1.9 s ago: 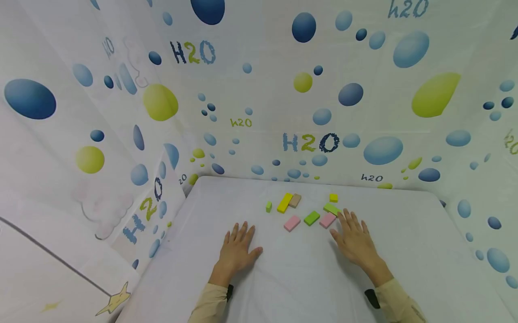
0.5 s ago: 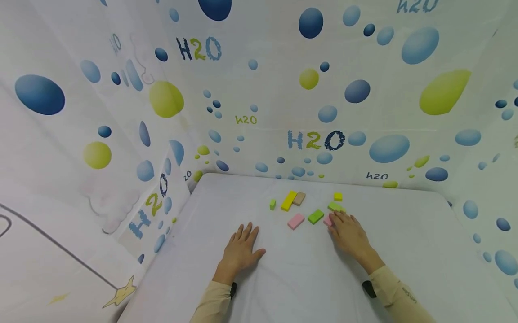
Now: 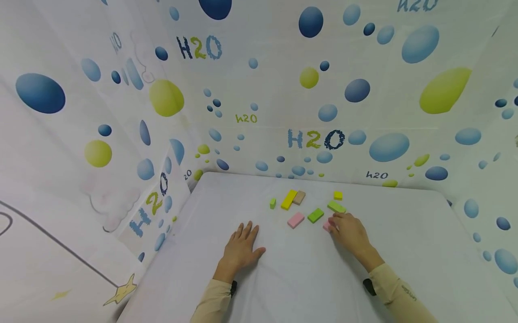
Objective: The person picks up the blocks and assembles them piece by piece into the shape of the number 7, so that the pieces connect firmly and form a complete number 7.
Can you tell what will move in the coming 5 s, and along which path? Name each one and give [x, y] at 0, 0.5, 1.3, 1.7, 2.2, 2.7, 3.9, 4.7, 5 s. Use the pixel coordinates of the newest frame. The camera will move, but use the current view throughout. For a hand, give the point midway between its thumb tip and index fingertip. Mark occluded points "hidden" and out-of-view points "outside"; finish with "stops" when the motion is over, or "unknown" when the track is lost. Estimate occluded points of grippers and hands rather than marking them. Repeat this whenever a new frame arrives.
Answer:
pink rectangular block: [329, 224] [329, 226] [327, 231] [326, 234] [325, 237] [325, 239] [322, 246] [319, 250] [319, 252]
right hand: [324, 224] [323, 226] [321, 230] [320, 234] [320, 236] [319, 239] [316, 247] [314, 251] [314, 254]

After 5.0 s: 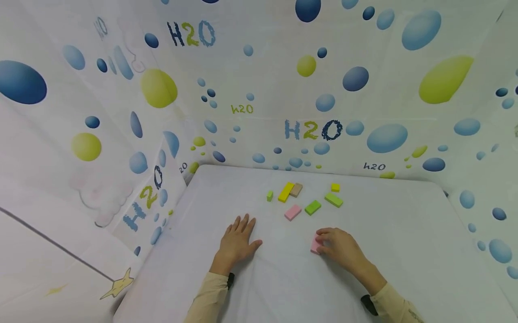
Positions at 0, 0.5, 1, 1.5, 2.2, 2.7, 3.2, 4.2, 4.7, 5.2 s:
pink rectangular block: [316, 244] [315, 247] [314, 250] [313, 254] [312, 258] stops
right hand: [311, 245] [310, 249] [309, 251] [308, 255] [306, 260] [306, 263] [305, 261] [307, 233] [306, 219] [307, 213]

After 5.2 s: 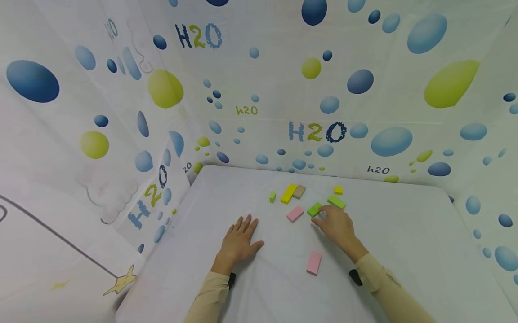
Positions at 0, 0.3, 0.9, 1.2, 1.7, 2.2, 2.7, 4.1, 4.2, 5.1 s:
green rectangular block: [315, 209] [314, 209] [315, 209] [314, 209] [315, 210] [316, 213] [318, 216] [321, 226] [321, 226] [321, 231]
right hand: [310, 216] [310, 213] [309, 211] [309, 212] [310, 213] [311, 215] [313, 220] [315, 229] [315, 229] [316, 234]

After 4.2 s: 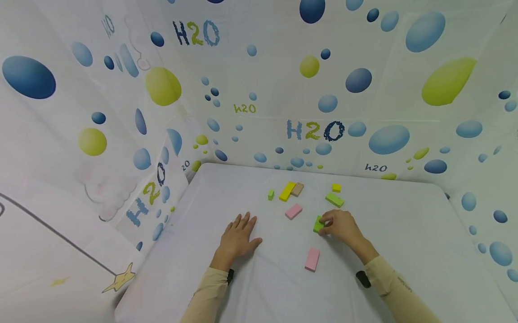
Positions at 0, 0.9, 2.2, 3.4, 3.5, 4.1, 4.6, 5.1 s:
green rectangular block: [319, 224] [320, 229] [318, 237] [317, 240] stops
right hand: [314, 227] [314, 232] [313, 238] [313, 242] stops

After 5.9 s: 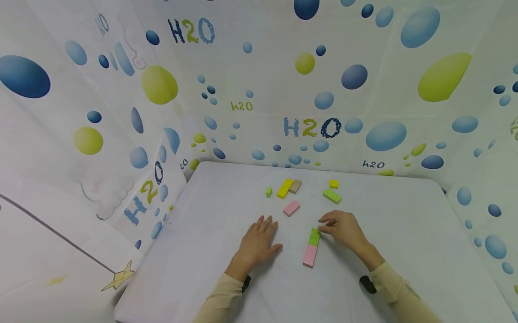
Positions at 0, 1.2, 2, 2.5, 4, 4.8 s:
pink rectangular block: [291, 208] [291, 209] [298, 209] [307, 211] [319, 217] [319, 219]
left hand: [273, 234] [289, 248] [297, 252] [301, 253] [305, 251] [306, 252]
right hand: [313, 226] [289, 211] [293, 211] [300, 212] [311, 215] [312, 217]

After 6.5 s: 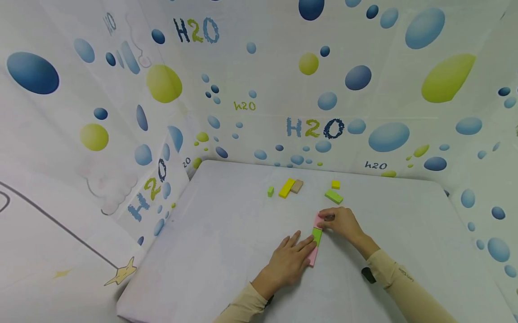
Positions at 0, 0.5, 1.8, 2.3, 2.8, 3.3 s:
right hand: [312, 220] [313, 220] [298, 205] [292, 203] [289, 198] [283, 193]

